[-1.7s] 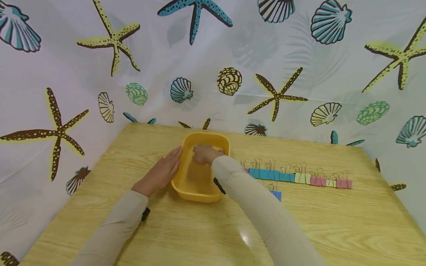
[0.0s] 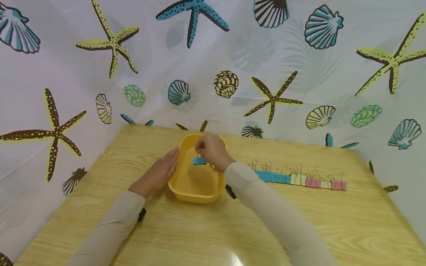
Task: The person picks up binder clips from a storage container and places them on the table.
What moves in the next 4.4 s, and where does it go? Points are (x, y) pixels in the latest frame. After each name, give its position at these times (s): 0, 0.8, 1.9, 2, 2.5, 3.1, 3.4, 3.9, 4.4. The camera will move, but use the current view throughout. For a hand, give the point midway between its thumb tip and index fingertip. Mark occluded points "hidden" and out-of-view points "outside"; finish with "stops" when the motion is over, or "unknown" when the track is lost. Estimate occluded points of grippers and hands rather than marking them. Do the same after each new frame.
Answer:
teal binder clip: (199, 161) (213, 168) (289, 192) (290, 195) (286, 198) stops
right hand: (199, 149) (212, 155) (285, 176) (285, 179) (280, 183) (280, 184) (281, 178) (280, 184) (280, 183)

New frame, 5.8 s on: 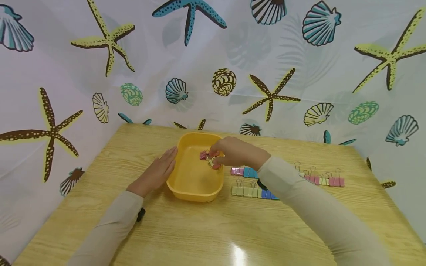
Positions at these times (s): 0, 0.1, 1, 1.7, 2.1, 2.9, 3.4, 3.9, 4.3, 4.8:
pink binder clip: (216, 166) (216, 166) hidden hidden hidden (210, 170) (236, 169) (277, 180) (301, 195) (296, 197)
right hand: (212, 160) (209, 161) (216, 174) (217, 176) (215, 172) (207, 168) (235, 165) (275, 173) (297, 185) (293, 188)

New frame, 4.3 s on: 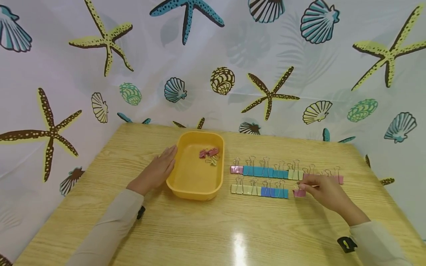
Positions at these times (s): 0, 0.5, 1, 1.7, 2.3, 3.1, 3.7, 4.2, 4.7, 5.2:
right hand: (295, 183) (292, 186) (291, 187) (291, 186) (291, 186) (271, 165) (221, 155) (212, 153) (211, 157) (213, 162)

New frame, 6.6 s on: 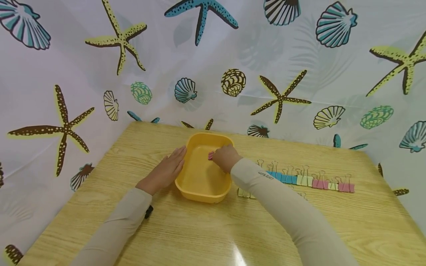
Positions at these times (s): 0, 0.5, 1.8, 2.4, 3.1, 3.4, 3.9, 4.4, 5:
small yellow binder clip: hidden hidden (256, 156) (302, 178) (315, 203) stops
right hand: (215, 162) (221, 164) (254, 152) (300, 170) (309, 193) (306, 192) (306, 190) (306, 186) (271, 168)

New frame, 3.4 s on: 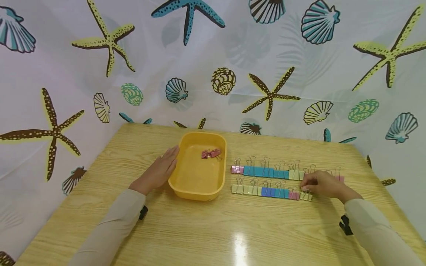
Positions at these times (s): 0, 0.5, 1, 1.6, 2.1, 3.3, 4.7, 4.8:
pink binder clip: (216, 153) (216, 153) (216, 153) (216, 153) (216, 153) (210, 155) (193, 154) (193, 153)
right hand: (298, 186) (297, 184) (298, 180) (262, 163) (219, 138) (203, 146) (198, 148) (197, 148)

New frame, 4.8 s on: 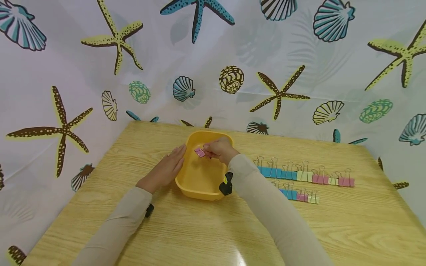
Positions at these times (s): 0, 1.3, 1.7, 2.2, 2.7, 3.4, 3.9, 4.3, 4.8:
pink binder clip: (200, 152) (233, 151) (262, 162) (307, 182) (330, 199) (326, 200) (325, 201) (326, 202) hidden
pink binder clip: (210, 154) (208, 163) stops
right hand: (204, 147) (235, 144) (263, 155) (304, 172) (323, 186) (319, 189) (319, 191) (317, 177) (277, 163)

